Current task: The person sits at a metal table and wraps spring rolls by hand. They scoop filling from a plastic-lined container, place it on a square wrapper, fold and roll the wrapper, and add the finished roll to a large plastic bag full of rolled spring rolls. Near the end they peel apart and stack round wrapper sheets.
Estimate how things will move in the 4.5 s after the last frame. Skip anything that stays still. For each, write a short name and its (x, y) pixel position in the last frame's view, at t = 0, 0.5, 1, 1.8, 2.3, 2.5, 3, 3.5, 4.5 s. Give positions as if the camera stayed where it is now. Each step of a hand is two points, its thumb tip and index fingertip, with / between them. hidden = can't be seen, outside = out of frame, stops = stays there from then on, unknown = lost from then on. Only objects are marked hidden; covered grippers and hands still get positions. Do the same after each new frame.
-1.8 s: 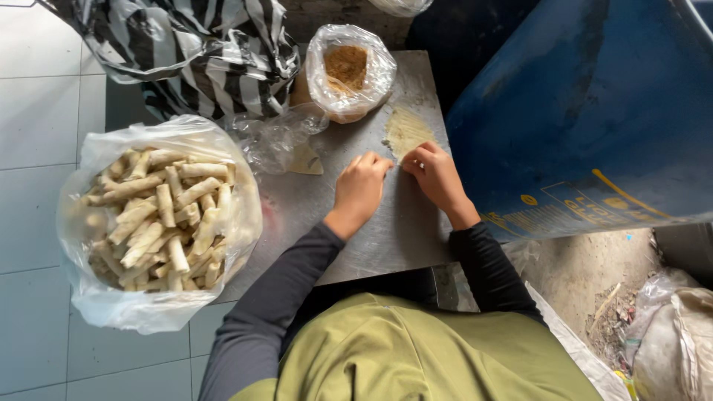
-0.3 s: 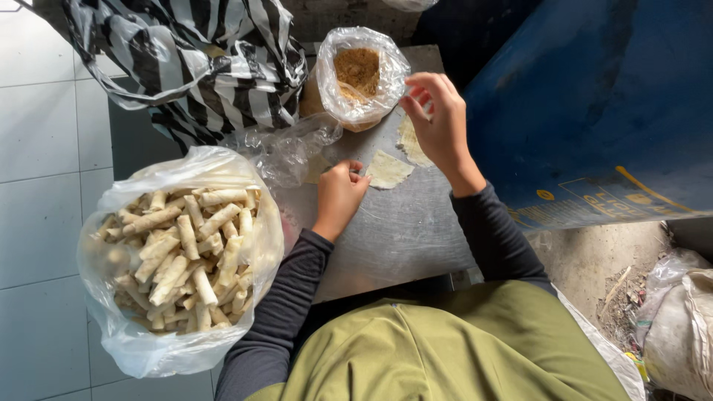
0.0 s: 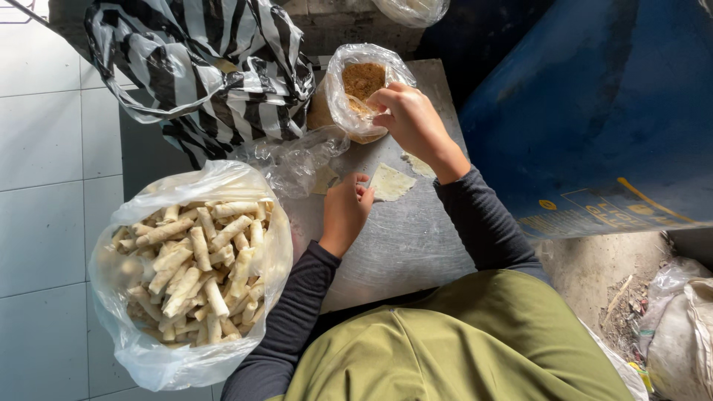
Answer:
small clear plastic spoon: hidden (352, 77) (352, 85) (402, 165) (395, 194) (407, 185) (362, 87) stops
pale spring roll wrapper: (390, 183) (388, 184) (389, 183) (385, 184) (385, 185) (384, 185) (387, 184) (385, 184) (375, 178)
left hand: (372, 189)/(365, 180) (370, 191)/(363, 178) (373, 189)/(363, 188) (368, 185)/(363, 178) (369, 185)/(362, 178) (370, 185)/(364, 180) (382, 191)/(378, 186) (386, 205)/(380, 194) (371, 182)/(371, 178)
right hand: (372, 120)/(371, 101) (355, 69)/(355, 66) (363, 84)/(360, 83) (437, 161)/(426, 159) (423, 210)/(410, 208) (437, 196)/(427, 194) (403, 150)/(405, 138) (406, 186)/(410, 179) (383, 176)/(386, 172)

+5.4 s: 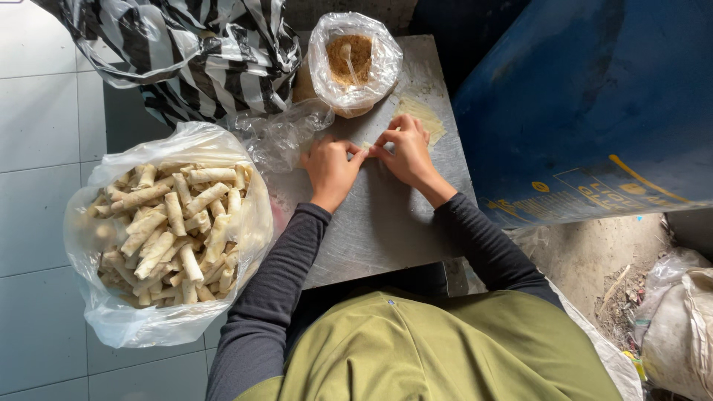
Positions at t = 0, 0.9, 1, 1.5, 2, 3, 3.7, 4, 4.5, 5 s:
small clear plastic spoon: (349, 60) (349, 60) (349, 60) (349, 60) (349, 60) (349, 60) hidden hidden hidden (372, 57)
pale spring roll wrapper: (368, 150) (356, 154) (356, 150) (295, 176) (247, 189) stops
pale spring roll wrapper: hidden hidden hidden hidden (413, 124) (357, 163) (377, 166) stops
left hand: (364, 154)/(355, 155) (349, 148)/(344, 140) (346, 150)/(343, 141) (363, 179)/(342, 159) (399, 167)/(396, 152) (354, 152)/(357, 163) (368, 170)/(353, 163) (364, 169)/(353, 157) (360, 171)/(347, 158) (367, 171)/(358, 170)
right hand: (371, 153)/(378, 147) (376, 160)/(362, 140) (382, 152)/(363, 128) (311, 169)/(296, 161) (418, 110)/(421, 100) (366, 158)/(367, 155) (359, 80)/(354, 78) (343, 68)/(342, 65) (341, 56)/(340, 52) (406, 47)/(402, 45)

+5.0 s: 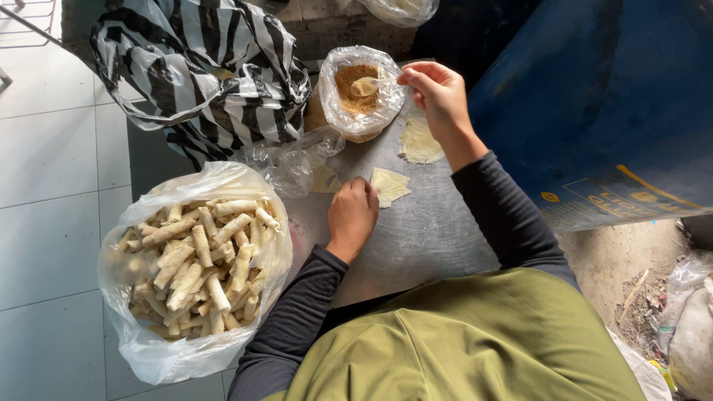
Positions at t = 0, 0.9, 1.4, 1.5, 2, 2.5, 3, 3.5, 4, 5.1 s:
small clear plastic spoon: (377, 84) (400, 192) (363, 75) hidden hidden hidden hidden hidden hidden hidden
pale spring roll wrapper: (389, 186) (388, 186) (390, 186) (389, 185) (386, 185) (380, 179) (376, 179) (379, 179) (378, 177) (379, 171)
left hand: (376, 190)/(367, 190) (357, 189)/(365, 182) (383, 194)/(379, 193) (383, 195)/(380, 194) (386, 208)/(381, 196) (379, 192)/(377, 189) (374, 187)/(375, 184) (376, 184)/(371, 183) (377, 180)/(371, 180) (369, 166)/(364, 168)
right hand: (409, 71)/(405, 69) (421, 205)/(419, 202) (389, 91)/(393, 71) (385, 106)/(391, 89) (399, 184)/(404, 179) (391, 200)/(385, 187) (384, 175)/(383, 174) (380, 184)/(386, 179) (385, 182)/(386, 179) (377, 166)/(382, 161)

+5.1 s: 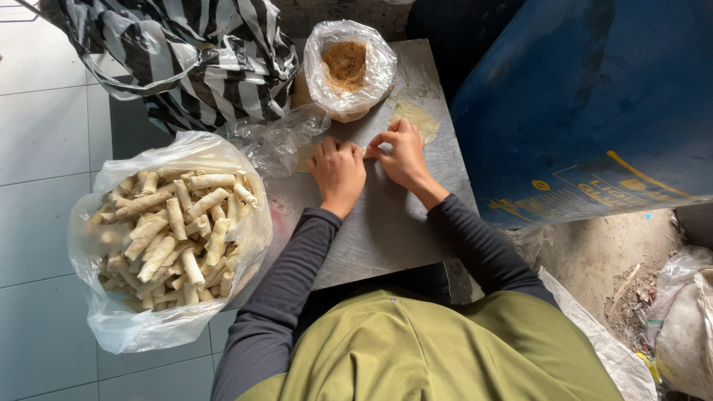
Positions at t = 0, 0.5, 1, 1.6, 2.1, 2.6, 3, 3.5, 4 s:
pale spring roll wrapper: (367, 154) (353, 148) (300, 171) (213, 209) stops
pale spring roll wrapper: hidden hidden (412, 122) (408, 119) (417, 117) (368, 152) (378, 165) stops
left hand: (360, 151)/(354, 152) (342, 143)/(342, 140) (364, 165)/(361, 157) (396, 135)/(392, 134) (391, 141)/(400, 130) (356, 150)/(362, 160) (366, 169)/(356, 163) (368, 172)/(361, 169) (367, 171)/(360, 168)
right hand: (368, 150)/(373, 146) (368, 151)/(370, 140) (243, 187)/(227, 164) (399, 144)/(407, 136) (430, 95)/(427, 96) (367, 163)/(367, 156) (375, 95)/(378, 77) (349, 86)/(345, 77) (334, 44)/(330, 37)

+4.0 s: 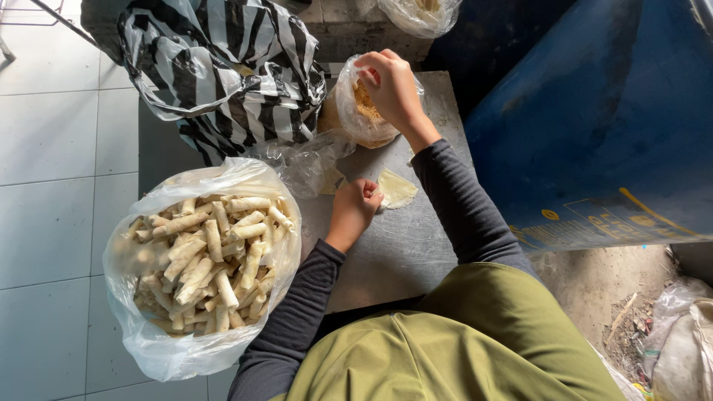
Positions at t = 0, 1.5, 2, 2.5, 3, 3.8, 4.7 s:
small clear plastic spoon: hidden (399, 203) (425, 171) (369, 107) stops
pale spring roll wrapper: (394, 189) (393, 189) (393, 191) (395, 190) (391, 188) (386, 182) (382, 181)
right hand: (360, 72)/(356, 64) (409, 217)/(406, 208) (456, 179)/(448, 174) (413, 166)/(417, 165) (403, 193)/(408, 186) (390, 191)/(394, 183) (391, 188)/(396, 183)

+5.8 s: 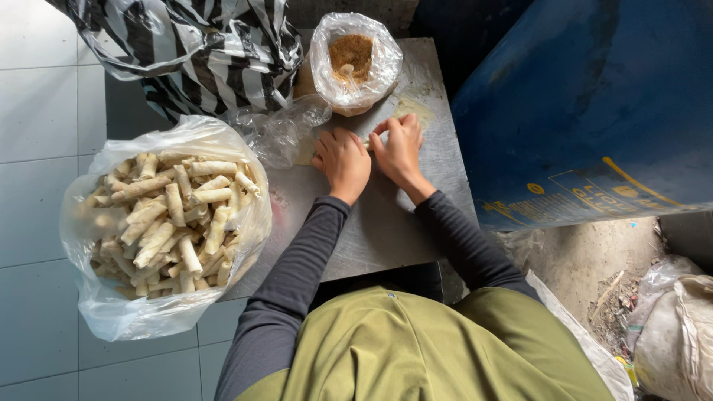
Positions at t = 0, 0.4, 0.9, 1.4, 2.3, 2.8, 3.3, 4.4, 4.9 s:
small clear plastic spoon: (348, 75) (348, 75) (348, 75) (348, 75) (348, 75) (348, 75) (348, 75) (355, 60) (388, 81)
pale spring roll wrapper: (369, 146) (363, 135) (326, 130) (196, 181) stops
pale spring roll wrapper: hidden hidden hidden hidden (388, 127) (371, 166) stops
thin pale wrapper sheet: (413, 109) (413, 109) (413, 109) (413, 109) (390, 125) (374, 163) (403, 139) (409, 136) (409, 136)
left hand: (359, 139)/(349, 139) (344, 118)/(338, 122) (343, 147)/(343, 145) (392, 135)/(379, 132) (380, 127)/(376, 122) (354, 165)/(346, 161) (356, 165)/(350, 164) (360, 169)/(350, 156) (355, 167)/(348, 156)
right hand: (368, 135)/(377, 132) (384, 126)/(372, 116) (342, 138)/(337, 116) (421, 90)/(422, 84) (401, 118)/(405, 112) (372, 183)/(380, 164) (417, 123)/(413, 122) (362, 42)/(364, 42) (430, 67)/(422, 68)

